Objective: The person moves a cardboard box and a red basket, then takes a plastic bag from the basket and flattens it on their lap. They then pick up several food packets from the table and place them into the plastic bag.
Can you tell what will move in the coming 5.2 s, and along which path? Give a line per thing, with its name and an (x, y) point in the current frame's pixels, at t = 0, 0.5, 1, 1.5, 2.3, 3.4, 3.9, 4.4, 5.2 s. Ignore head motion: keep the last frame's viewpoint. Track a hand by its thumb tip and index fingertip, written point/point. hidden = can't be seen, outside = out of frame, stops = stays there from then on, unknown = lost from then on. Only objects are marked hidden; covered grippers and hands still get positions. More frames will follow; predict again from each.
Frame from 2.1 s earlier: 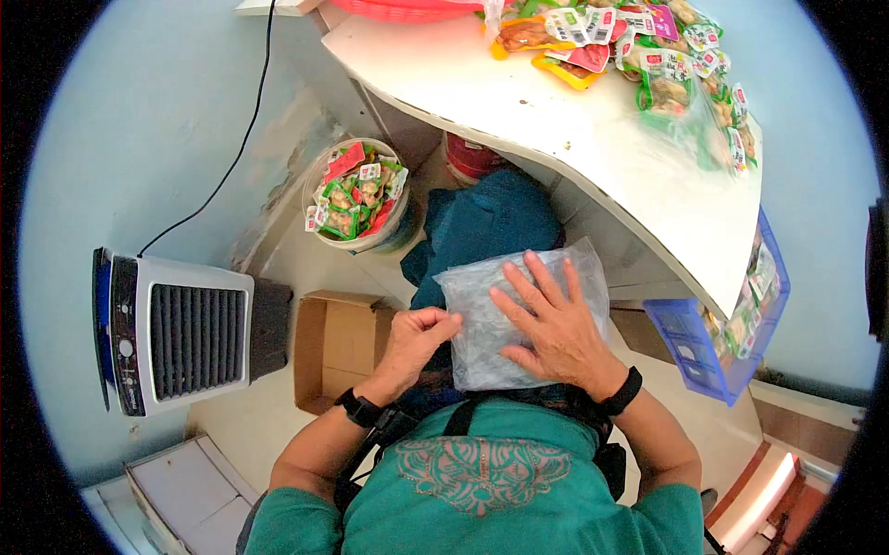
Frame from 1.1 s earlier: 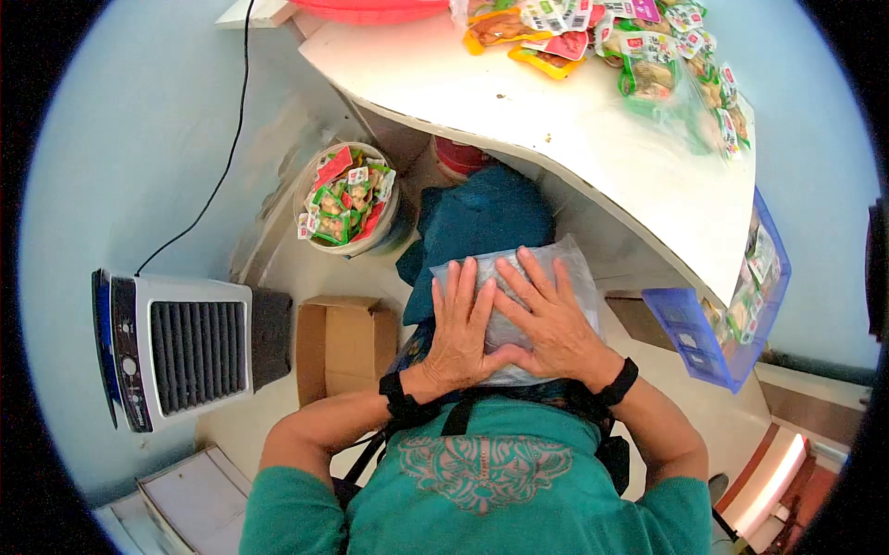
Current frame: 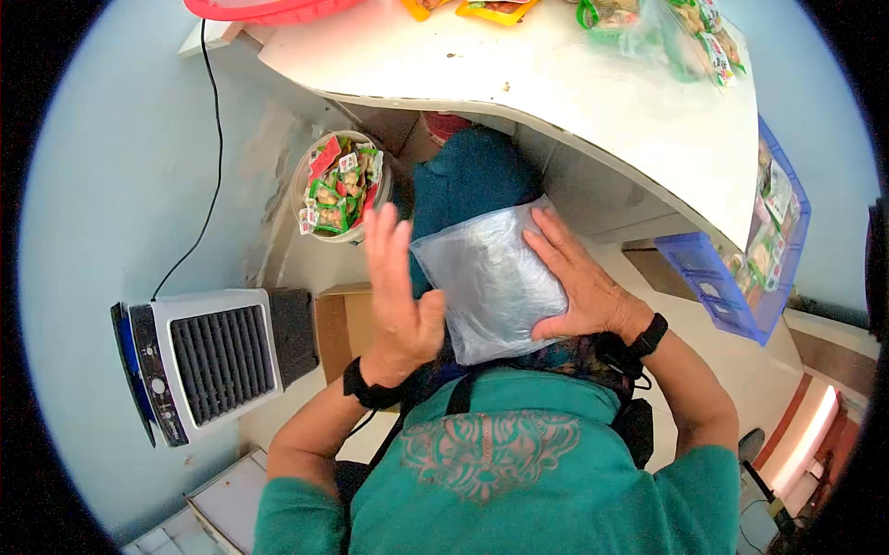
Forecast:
stack of clear zip bags: (490, 283) (513, 270) (535, 265) (536, 268) (530, 264) (528, 268) (525, 281) (519, 282) (511, 275)
left hand: (450, 288)/(400, 219) (542, 332)/(535, 267) (537, 328)/(529, 266) (536, 329)/(539, 263) (543, 331)/(535, 262) (435, 283)/(472, 268) (459, 292)/(472, 290) (453, 307)/(463, 307) (434, 288)/(421, 274)
right hand: (536, 337)/(528, 232) (541, 329)/(535, 233) (612, 288)/(609, 269) (603, 278)/(605, 263) (647, 290)/(649, 291) (500, 362)/(498, 343) (618, 236)/(620, 237) (615, 248)/(612, 243) (597, 207)/(575, 224)

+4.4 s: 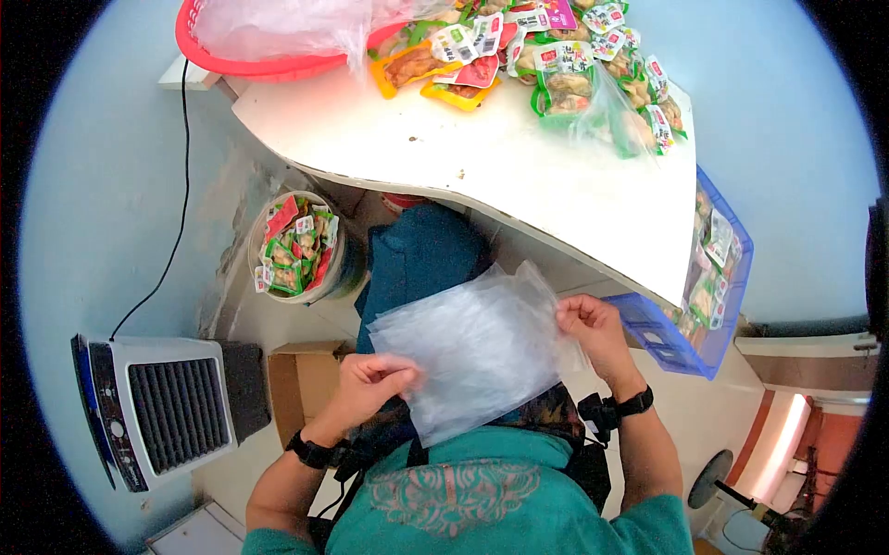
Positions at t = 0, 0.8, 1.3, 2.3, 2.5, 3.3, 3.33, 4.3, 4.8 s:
stack of clear zip bags: (469, 350) (462, 343) (468, 346) (470, 387) (462, 389) (451, 359) (451, 358) (442, 362) (442, 358)
left hand: (410, 374)/(419, 374) (393, 358)/(378, 342) (412, 364)/(412, 354) (394, 383)/(379, 338) (401, 382)/(386, 341) (403, 381)/(402, 354) (402, 380)/(401, 354) (370, 336)/(387, 337) (374, 326)/(385, 330)
right hand: (558, 314)/(555, 310) (541, 278)/(521, 293) (536, 302)/(519, 304) (549, 352)/(543, 326) (543, 353)/(539, 314) (521, 347)/(515, 330) (518, 347)/(513, 330) (499, 375)/(509, 311) (467, 397)/(445, 341)

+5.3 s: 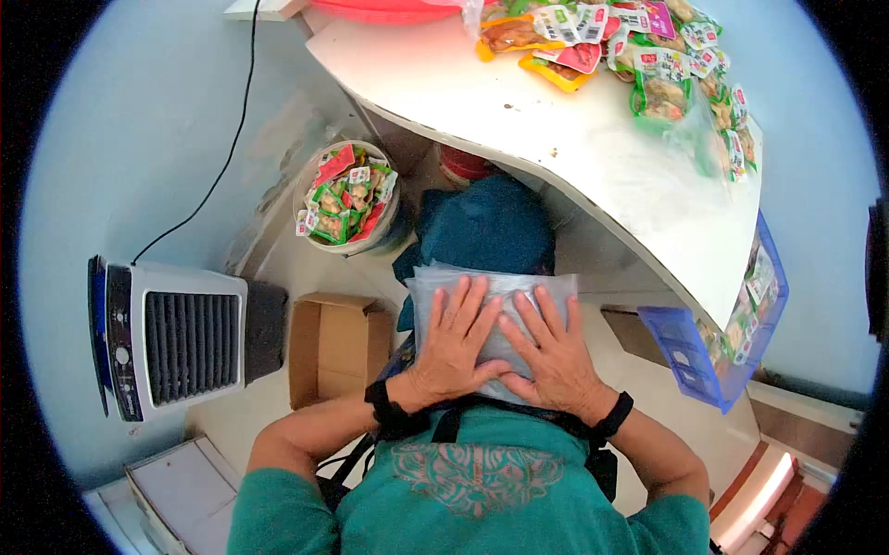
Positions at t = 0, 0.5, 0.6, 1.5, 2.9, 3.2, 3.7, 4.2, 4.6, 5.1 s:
stack of clear zip bags: (495, 333) (496, 323) (497, 321) (501, 313) (497, 333) (506, 334) (499, 336) (496, 365) stops
single clear plastic bag: (667, 166) (667, 166) (667, 166) (667, 166) (667, 166) (667, 166) (667, 166) (732, 194) (613, 245) (532, 312)
left hand: (507, 366)/(499, 304) (501, 365)/(475, 283) (501, 365)/(476, 281) (506, 357)/(480, 274) (515, 363)/(524, 301) (514, 364)/(528, 304) (512, 368)/(530, 309) (506, 340)/(507, 263) (483, 299)/(452, 216) (491, 296)/(503, 282)
right hand: (505, 379)/(504, 319) (506, 371)/(517, 301) (506, 370)/(516, 301) (512, 360)/(514, 296) (531, 364)/(528, 305) (631, 306)/(644, 265) (680, 215)/(685, 196) (745, 265)/(753, 227) (643, 310)/(610, 285) (605, 308)/(573, 305)

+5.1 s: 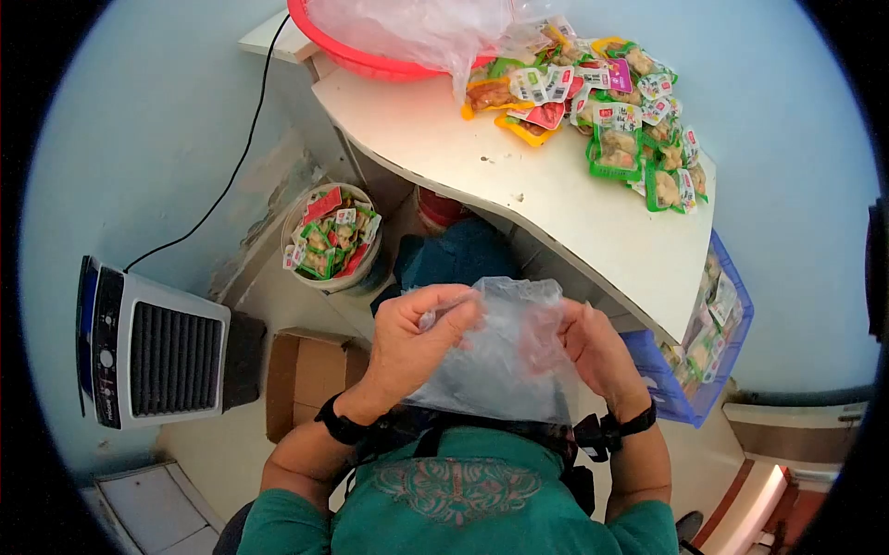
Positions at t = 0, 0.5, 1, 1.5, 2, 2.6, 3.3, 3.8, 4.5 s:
single clear plastic bag: (503, 326) (503, 339) (489, 324) (466, 315) (488, 349) (510, 360) (501, 333) (498, 342) (478, 353)
left hand: (470, 307)/(479, 298) (454, 307)/(472, 328) (429, 293)/(455, 318) (381, 276)/(406, 293) (399, 301)/(402, 267) (458, 284)/(448, 260) (406, 254)/(417, 267) (406, 282)/(416, 273) (408, 300)/(407, 300)
right hand: (563, 317)/(537, 318) (583, 300)/(565, 314) (543, 317)/(538, 301) (535, 353)/(540, 342) (564, 336)/(566, 336) (575, 342)/(574, 333) (601, 322)/(585, 300) (577, 334)/(569, 334) (551, 347)/(553, 345)

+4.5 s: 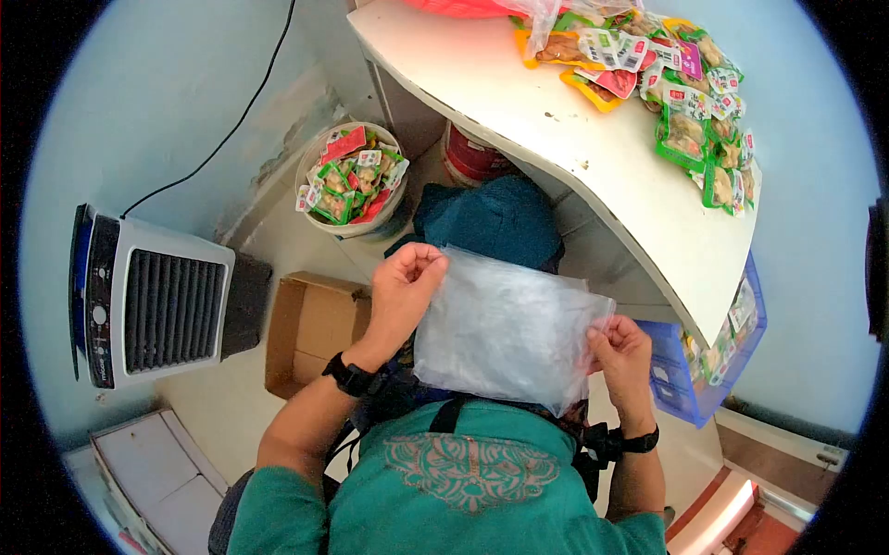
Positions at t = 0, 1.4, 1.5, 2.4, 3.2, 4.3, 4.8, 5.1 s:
stack of clear zip bags: (500, 336) (501, 328) (502, 326) (508, 324) (510, 330) (531, 342) (526, 348) (528, 339)
left hand: (444, 262)/(442, 261) (506, 352)/(508, 296) (504, 352)/(503, 293) (507, 357)/(510, 292) (492, 353)/(488, 281) (446, 328)/(430, 309) (466, 319)/(465, 278) (469, 319)/(464, 303)
right hand: (591, 331)/(591, 329) (512, 377)/(511, 324) (511, 378)/(511, 323) (506, 376)/(513, 317) (540, 370)/(559, 307) (625, 369)/(641, 359) (598, 362)/(617, 334) (596, 362)/(611, 342)

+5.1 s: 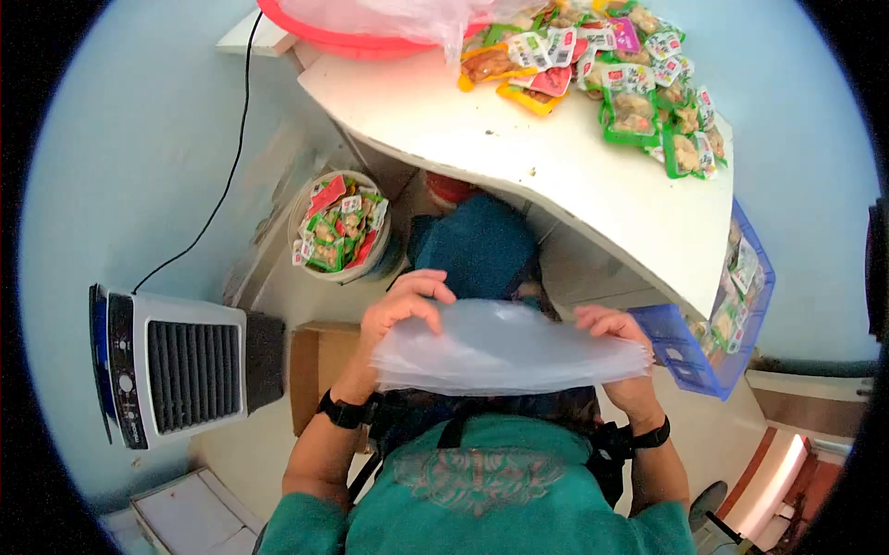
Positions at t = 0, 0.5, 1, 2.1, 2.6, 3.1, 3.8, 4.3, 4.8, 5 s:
stack of clear zip bags: (507, 348) (578, 252) (576, 196) (570, 183) (576, 195) (576, 188) (573, 178) (565, 172) stops
pile of mostly green snack packets: (632, 78) (632, 78) (632, 78) (643, 70) (635, 68) (632, 54) (634, 38) (629, 37) (623, 25) (623, 25)
small yellow and red snack packet: (536, 92) (536, 92) (536, 92) (536, 92) (536, 92) (536, 92) (536, 92) (536, 92) (527, 84) (525, 70)
left hand: (445, 339)/(436, 325) (522, 208)/(517, 187) (516, 146)/(513, 125) (502, 129)/(504, 104) (506, 136)/(510, 111) (509, 132)/(513, 109) (506, 135)/(511, 114) stops
right hand: (578, 359)/(590, 336) (662, 274)/(655, 251) (653, 221)/(658, 203) (655, 144)/(635, 97) (665, 115)/(642, 75) (663, 107)/(633, 56) (542, 63)/(521, 38) (532, 29)/(518, 10) (555, 97)/(528, 65) (550, 74)/(527, 46)

